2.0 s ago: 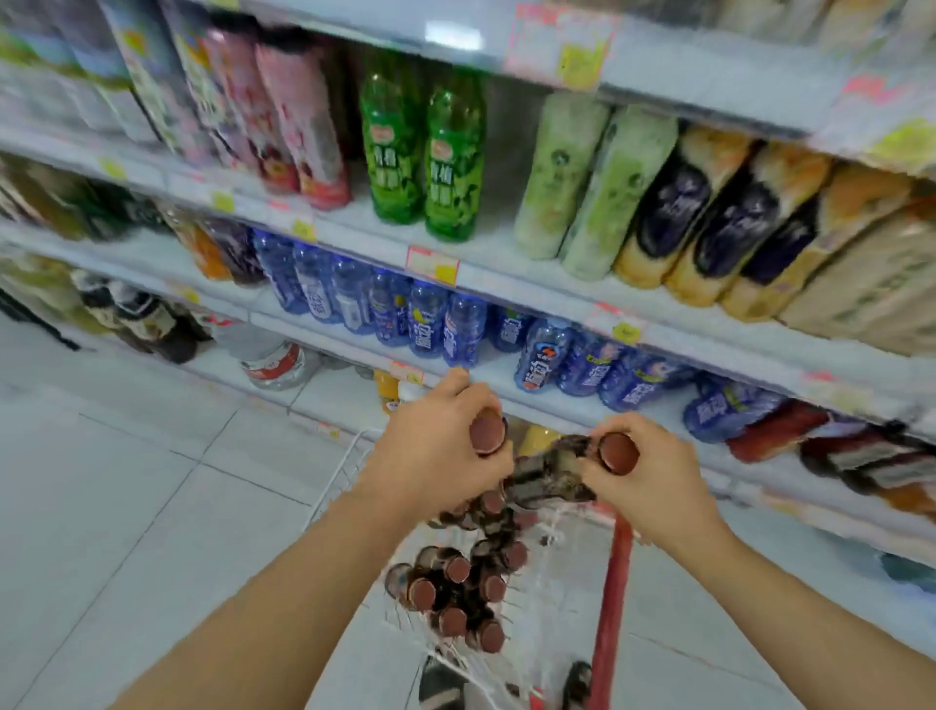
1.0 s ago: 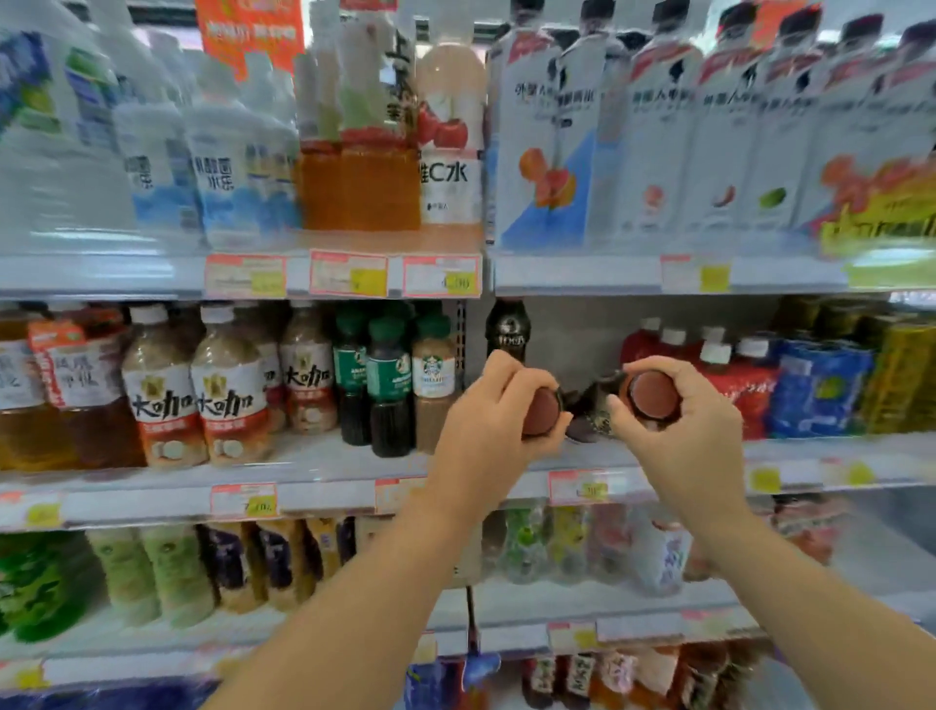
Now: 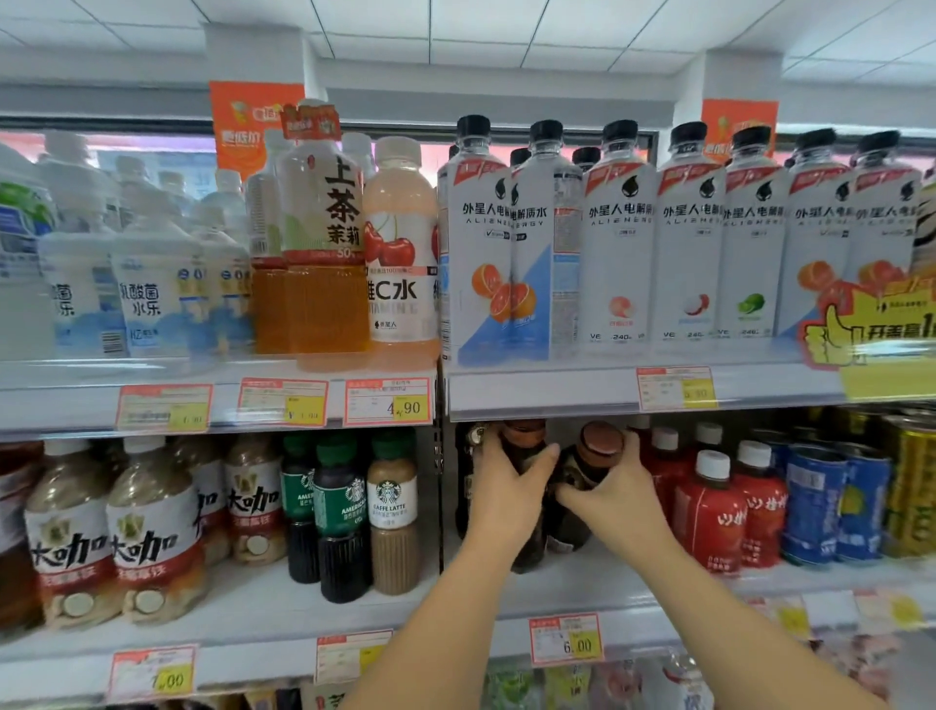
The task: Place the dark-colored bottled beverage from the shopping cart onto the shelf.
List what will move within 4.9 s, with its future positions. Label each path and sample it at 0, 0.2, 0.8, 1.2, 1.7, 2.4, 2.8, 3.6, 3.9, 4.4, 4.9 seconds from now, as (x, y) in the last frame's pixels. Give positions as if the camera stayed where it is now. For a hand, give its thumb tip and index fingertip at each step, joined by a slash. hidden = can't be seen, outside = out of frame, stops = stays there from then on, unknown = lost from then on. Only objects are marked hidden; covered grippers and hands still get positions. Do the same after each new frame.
dark coffee bottle with brown cap: (524, 493) (525, 508) (517, 492) (514, 472) (512, 464) (509, 445) stops
dark coffee bottle with brown cap: (582, 483) (580, 495) (565, 485) (558, 469) (557, 441) (557, 441) (556, 448) (553, 447) (549, 444) (544, 443) (542, 435)
dark coffee bottle with brown cap: (469, 476) (469, 476) (469, 476) (469, 476) (471, 451) (474, 442) stops
left hand: (553, 443)/(522, 423) (554, 441)/(511, 419) (537, 518)/(485, 489) (521, 491)/(484, 477) (486, 477)/(460, 465) (480, 467)/(454, 446) (481, 458)/(453, 443) (517, 502)/(510, 455) (494, 500)/(495, 455) (497, 496)/(505, 449) (523, 510)/(532, 480)
right hand: (552, 487)/(591, 435) (553, 468)/(583, 426) (553, 516)/(576, 473) (552, 498)/(566, 470) (493, 492)/(533, 466) (524, 460)/(530, 444) (564, 453)/(581, 442) (526, 468)/(562, 453) (537, 475)/(546, 451) (532, 472)/(539, 446) (534, 491)/(531, 468)

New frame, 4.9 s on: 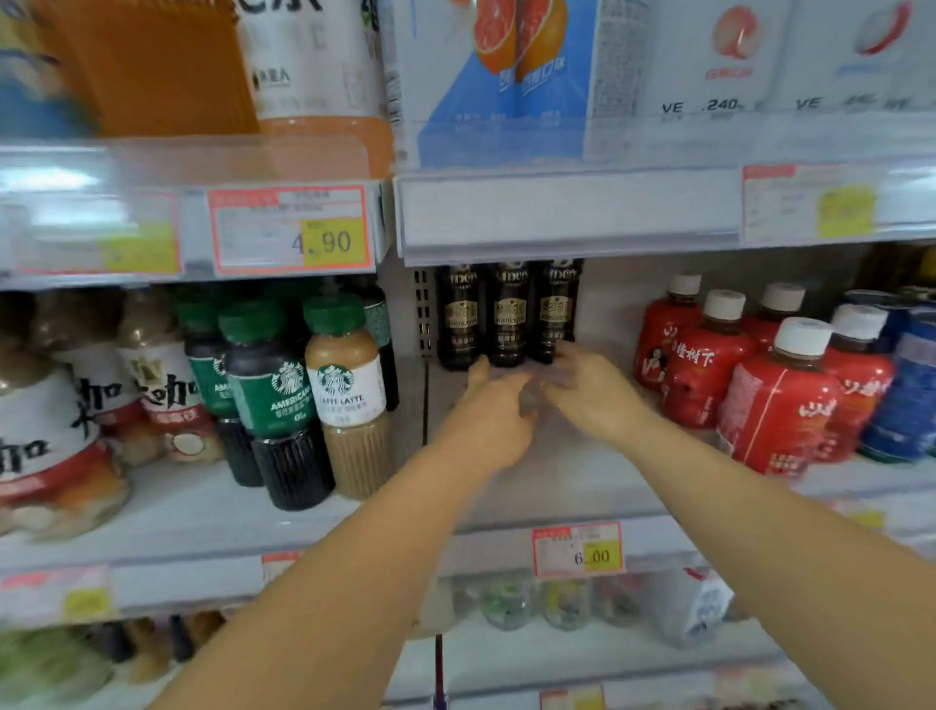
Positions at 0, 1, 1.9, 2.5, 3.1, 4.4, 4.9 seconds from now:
dark coffee bottle with brown cap: hidden outside outside outside outside (497, 382) (489, 386)
dark coffee bottle with brown cap: hidden outside outside outside outside (577, 398) (577, 393)
left hand: (528, 407)/(540, 370) outside outside outside outside (531, 338)/(484, 299) (522, 415)/(467, 351)
right hand: (542, 383)/(538, 354) outside outside outside (231, 705)/(362, 627) (524, 429)/(554, 363) (532, 441)/(561, 374)

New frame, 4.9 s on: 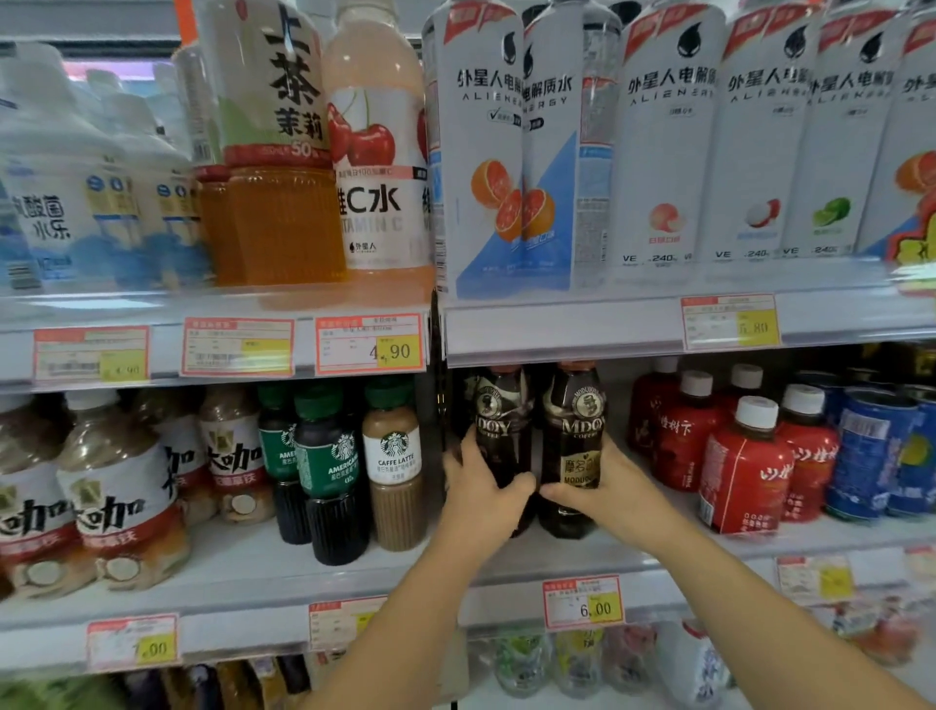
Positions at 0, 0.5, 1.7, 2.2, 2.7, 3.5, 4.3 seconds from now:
dark coffee bottle with brown cap: (502, 444) (503, 446) (474, 402) (472, 410) stops
dark coffee bottle with brown cap: (573, 449) (571, 449) (524, 408) stops
left hand: (529, 467)/(483, 414) (533, 486)/(487, 439) (485, 432)/(457, 403) (508, 460)/(501, 415) outside outside outside
right hand: (538, 490)/(560, 434) (552, 501)/(567, 457) (512, 434)/(527, 408) (518, 464)/(520, 432) outside outside outside

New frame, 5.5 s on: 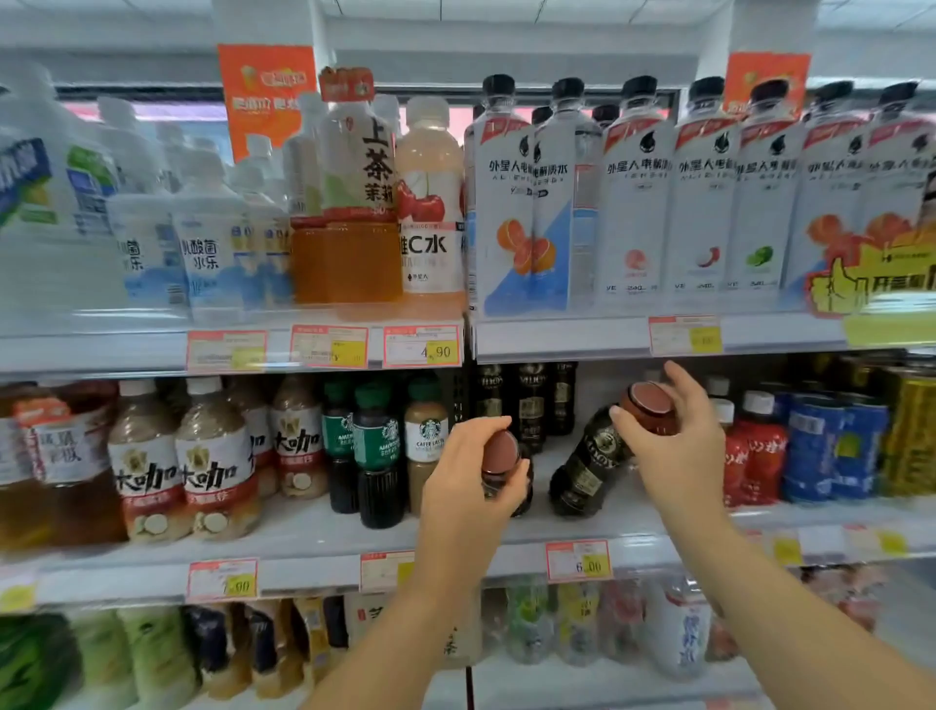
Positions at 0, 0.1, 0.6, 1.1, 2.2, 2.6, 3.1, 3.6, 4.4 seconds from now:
dark coffee bottle with brown cap: (505, 473) (499, 454) (508, 435) (514, 444) (568, 441) (589, 426) (577, 417) (575, 408) (575, 408)
dark coffee bottle with brown cap: (607, 451) (602, 445) (559, 435) (583, 419) (569, 406) (564, 402) hidden hidden hidden
left hand: (523, 462)/(514, 419) (525, 435)/(499, 391) (536, 397)/(505, 375) (533, 481)/(513, 444) (554, 490)/(560, 452) (508, 513)/(516, 486) (513, 515)/(517, 492) (495, 524)/(511, 509) outside
right hand: (611, 409)/(658, 361) (613, 390)/(654, 357) (536, 468)/(556, 427) (577, 445)/(585, 422) (557, 476)/(570, 438) (590, 459)/(595, 422) (562, 447)/(576, 420) (557, 473)/(563, 434) outside

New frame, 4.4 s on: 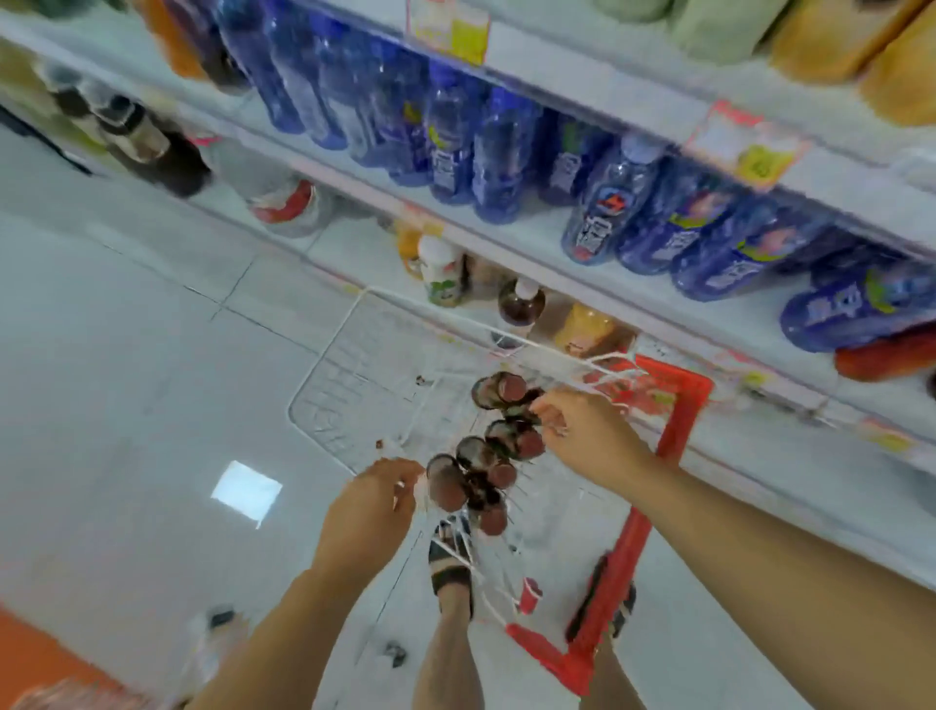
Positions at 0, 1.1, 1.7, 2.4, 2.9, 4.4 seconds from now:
dark coffee bottle with brown cap: (446, 483) (444, 463) hidden hidden hidden hidden
dark coffee bottle with brown cap: (497, 391) (523, 401) hidden hidden hidden hidden
left hand: (404, 481)/(423, 467) (453, 466)/(444, 446) unknown
right hand: (542, 425)/(527, 407) (526, 401)/(529, 377) unknown

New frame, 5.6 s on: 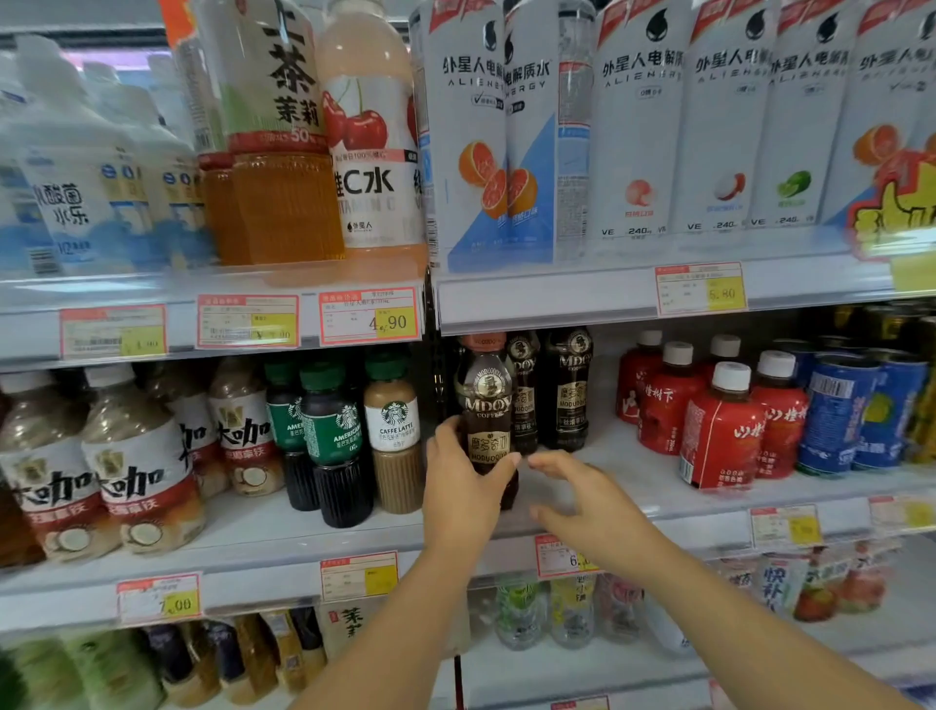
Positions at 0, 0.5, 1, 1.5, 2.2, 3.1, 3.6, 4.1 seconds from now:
dark coffee bottle with brown cap: (487, 417) (465, 392) (458, 383) stops
dark coffee bottle with brown cap: hidden hidden hidden outside outside outside (394, 572) (463, 472)
dark coffee bottle with brown cap: hidden hidden hidden outside outside outside (517, 626) (587, 463)
left hand: (513, 449)/(463, 413) (485, 418)/(438, 385) (498, 443)/(469, 386) outside outside outside (443, 513)/(420, 434) (495, 465)/(472, 410)
right hand: (529, 504)/(520, 455) (534, 513)/(534, 488) (546, 523)/(536, 498) outside outside outside (547, 492)/(585, 415) (568, 411)/(607, 355)

